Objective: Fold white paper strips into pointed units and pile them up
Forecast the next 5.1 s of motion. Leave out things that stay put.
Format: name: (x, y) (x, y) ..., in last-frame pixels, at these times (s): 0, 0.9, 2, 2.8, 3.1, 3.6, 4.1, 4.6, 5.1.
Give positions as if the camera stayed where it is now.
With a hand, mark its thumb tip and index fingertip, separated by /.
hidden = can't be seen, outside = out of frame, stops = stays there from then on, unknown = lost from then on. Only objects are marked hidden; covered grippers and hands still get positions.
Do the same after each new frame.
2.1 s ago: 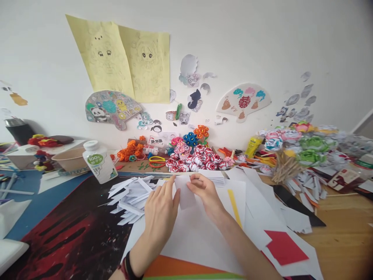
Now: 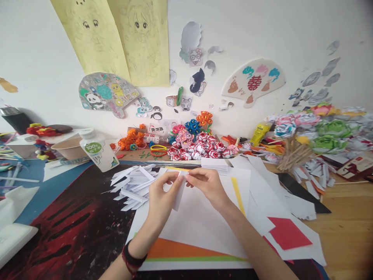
white paper strip: (180, 190) (180, 191) (183, 202) (186, 189) (189, 186) (196, 179) (192, 184) (183, 200) (185, 205)
left hand: (182, 176)/(182, 177) (182, 177)/(182, 179) (183, 178)/(183, 188) (184, 180)/(182, 191) (186, 180)/(183, 191) (190, 184)/(188, 196) (186, 180)/(186, 189) (184, 179)/(185, 189) (187, 182)/(186, 192)
right hand: (186, 176)/(186, 177) (186, 178)/(186, 177) (187, 180)/(188, 183) (193, 172)/(193, 175) (195, 170)/(196, 173) (205, 163)/(205, 164) (199, 167)/(199, 170) (186, 179)/(187, 182) (187, 179)/(189, 181)

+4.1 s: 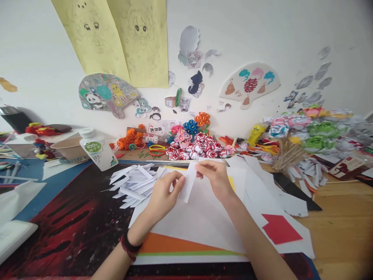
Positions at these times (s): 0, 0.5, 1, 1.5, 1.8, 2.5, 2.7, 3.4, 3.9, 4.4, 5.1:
white paper strip: (189, 182) (180, 197) (182, 201) (200, 174) (205, 167) (187, 175) (184, 177) (183, 183) (184, 185) (186, 183) (188, 187)
left hand: (183, 178)/(183, 186) (181, 177)/(182, 186) (184, 180)/(183, 189) (187, 186)/(186, 196) (181, 182)/(181, 192) (186, 181)/(186, 174) (181, 179)/(183, 173) (176, 175)/(175, 175) (177, 178)/(181, 172) (178, 172)/(179, 173) (178, 175)/(177, 176)
right hand: (196, 166)/(196, 169) (183, 177)/(184, 180) (184, 177)/(186, 179) (204, 159)/(204, 160) (213, 154)/(213, 156) (190, 165)/(187, 164) (187, 171)/(183, 167) (181, 178)/(177, 172) stops

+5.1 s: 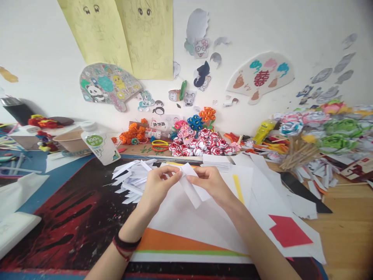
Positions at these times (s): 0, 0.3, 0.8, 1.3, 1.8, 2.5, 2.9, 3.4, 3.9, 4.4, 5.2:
white paper strip: (194, 185) (193, 185) (193, 187) (194, 184) (197, 181) (192, 178) (191, 165) (193, 159) (193, 159) (196, 162) (197, 164)
left hand: (183, 172)/(181, 173) (183, 173)/(182, 175) (182, 171)/(182, 175) (186, 173)/(183, 183) (187, 175)/(182, 189) (183, 172)/(183, 173) (179, 168)/(176, 168) (183, 171)/(184, 175) (184, 175)/(184, 180) (185, 178)/(183, 183) (186, 179)/(187, 183)
right hand: (188, 177)/(182, 171) (186, 178)/(182, 172) (185, 180)/(189, 186) (188, 177)/(184, 174) (191, 174)/(190, 175) (188, 177)/(185, 175) (195, 166)/(205, 147) (187, 172)/(187, 174) (188, 176)/(186, 175) (192, 180)/(191, 178) (190, 182)/(189, 182)

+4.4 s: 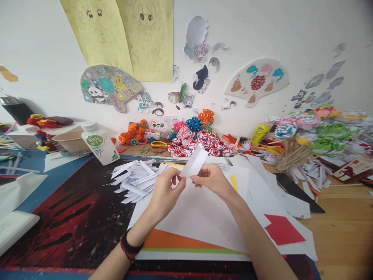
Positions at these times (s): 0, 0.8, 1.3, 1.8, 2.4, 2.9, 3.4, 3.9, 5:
left hand: (184, 178)/(182, 183) (185, 179)/(185, 183) (184, 176)/(181, 182) (184, 175)/(183, 181) (180, 180)/(185, 181) (182, 174)/(186, 173) (183, 171)/(184, 175) (184, 172)/(183, 176) (185, 174)/(183, 182)
right hand: (190, 179)/(190, 178) (188, 182)/(187, 181) (195, 175)/(197, 176) (188, 173)/(185, 175) (193, 171)/(192, 182) (189, 174)/(186, 175) (187, 177)/(184, 173) (186, 178)/(183, 173) (188, 177)/(186, 177)

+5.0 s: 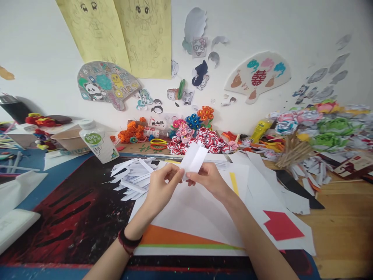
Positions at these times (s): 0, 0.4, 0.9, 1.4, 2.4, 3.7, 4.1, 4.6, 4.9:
white paper strip: (194, 160) (194, 159) (195, 159) (196, 158) (194, 160) (183, 173) (183, 181) (189, 181) (188, 178)
left hand: (184, 171)/(182, 179) (182, 170)/(180, 176) (182, 171)/(180, 178) (188, 174)/(186, 182) (187, 174)/(182, 182) (179, 167)/(179, 170) (178, 169)/(179, 171) (180, 174)/(187, 169) (181, 167)/(181, 170)
right hand: (187, 174)/(184, 175) (186, 177)/(183, 174) (186, 173)/(183, 173) (190, 171)/(190, 174) (187, 175)/(188, 177) (183, 189)/(178, 183) (184, 176)/(181, 173) (185, 173)/(181, 172) (186, 172)/(185, 179)

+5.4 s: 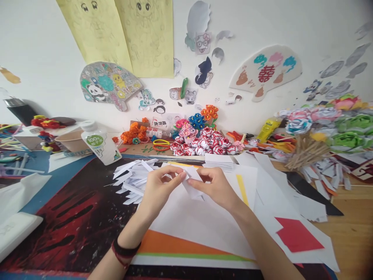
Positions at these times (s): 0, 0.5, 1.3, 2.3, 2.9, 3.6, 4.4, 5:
white paper strip: (193, 183) (193, 185) (193, 186) (194, 188) (195, 190) (196, 189) (196, 198) (200, 189)
left hand: (186, 173)/(185, 175) (185, 174)/(184, 176) (187, 176)/(183, 178) (187, 178)/(183, 182) (185, 173)/(183, 178) (184, 172)/(183, 183) (187, 177)/(184, 188) (188, 177)/(186, 187)
right hand: (188, 180)/(195, 188) (186, 183)/(187, 185) (187, 183)/(191, 188) (187, 184)/(203, 191) (187, 185)/(200, 192) (189, 185)/(190, 188) (187, 185)/(191, 191) (192, 178)/(190, 179)

